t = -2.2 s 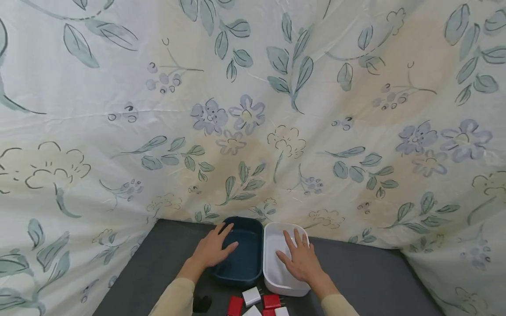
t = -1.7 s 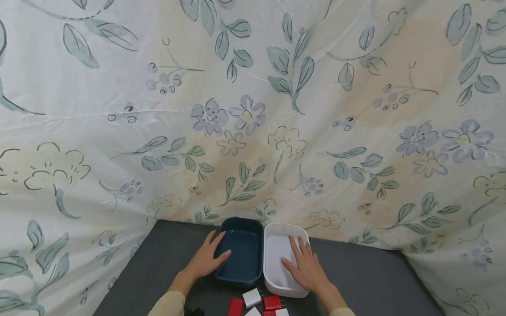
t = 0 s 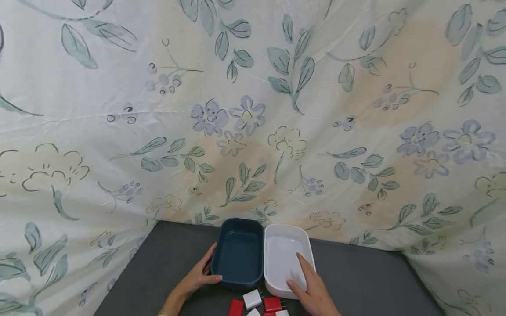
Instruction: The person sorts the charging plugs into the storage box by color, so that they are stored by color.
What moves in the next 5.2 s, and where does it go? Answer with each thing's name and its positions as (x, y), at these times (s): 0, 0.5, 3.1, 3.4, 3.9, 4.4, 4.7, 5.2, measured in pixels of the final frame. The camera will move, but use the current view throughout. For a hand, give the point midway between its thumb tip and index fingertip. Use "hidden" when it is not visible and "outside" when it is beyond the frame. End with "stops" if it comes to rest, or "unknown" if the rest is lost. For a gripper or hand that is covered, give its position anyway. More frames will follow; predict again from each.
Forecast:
right hand: (293, 267) (295, 281) unknown

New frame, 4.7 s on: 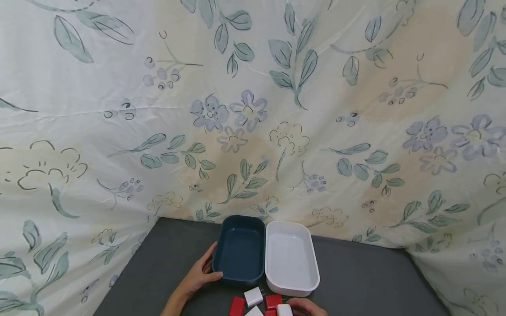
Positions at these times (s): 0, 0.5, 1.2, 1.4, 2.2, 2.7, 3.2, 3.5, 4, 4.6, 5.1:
white charging plug: (285, 311) (284, 307) (282, 302) (282, 300) (281, 291) (283, 283) (281, 276) (282, 270) (283, 261) (286, 254) (289, 250)
right hand: (291, 313) (291, 306) (287, 301) (286, 299) (284, 291) (286, 282) (284, 276) (285, 270) (286, 261) (289, 254) (292, 250)

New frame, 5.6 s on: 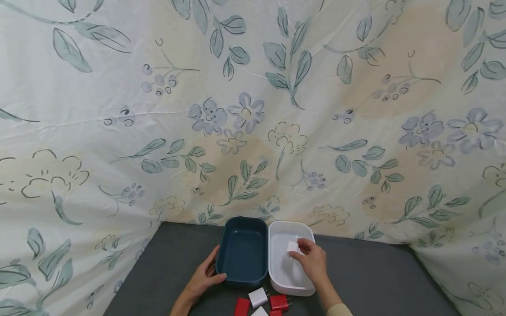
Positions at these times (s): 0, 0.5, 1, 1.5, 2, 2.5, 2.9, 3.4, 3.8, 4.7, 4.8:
right hand: (296, 248) (298, 246) (300, 248) (301, 251) (299, 255) (299, 261) (298, 266) (294, 272) (292, 279) (289, 293) (288, 296)

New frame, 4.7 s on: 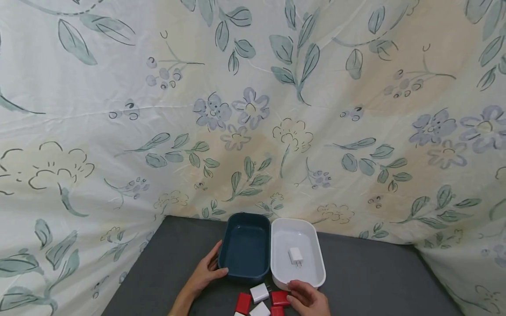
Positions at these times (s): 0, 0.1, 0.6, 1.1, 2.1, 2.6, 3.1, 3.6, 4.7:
right hand: (290, 290) (289, 293) (283, 305) (282, 309) (285, 313) stops

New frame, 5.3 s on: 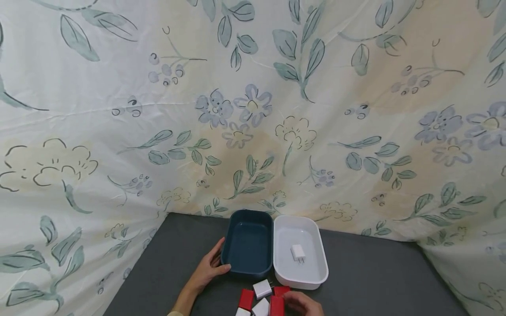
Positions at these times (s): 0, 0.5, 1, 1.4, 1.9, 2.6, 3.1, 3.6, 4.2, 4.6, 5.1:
red charging plug: (277, 305) (270, 299) (265, 289) (263, 281) (261, 275) (258, 266) (253, 260) (253, 256) (252, 252) (254, 248) (254, 241)
right hand: (286, 307) (275, 297) (271, 287) (268, 282) (266, 274) (262, 266) (256, 260) (257, 256) (256, 252) (258, 247) (258, 242)

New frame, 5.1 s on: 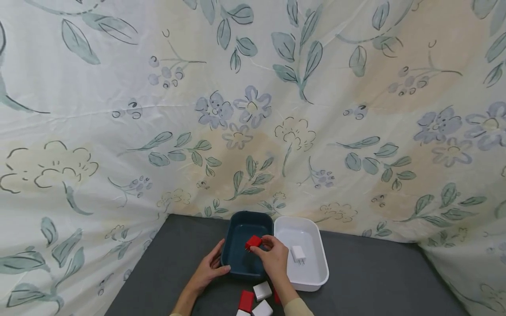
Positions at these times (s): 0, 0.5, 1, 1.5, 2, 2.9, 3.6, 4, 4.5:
red charging plug: (254, 242) (251, 266) stops
right hand: (258, 243) (260, 241) (261, 241) (260, 244) (257, 250) (258, 264) (264, 272) (269, 276) (274, 284)

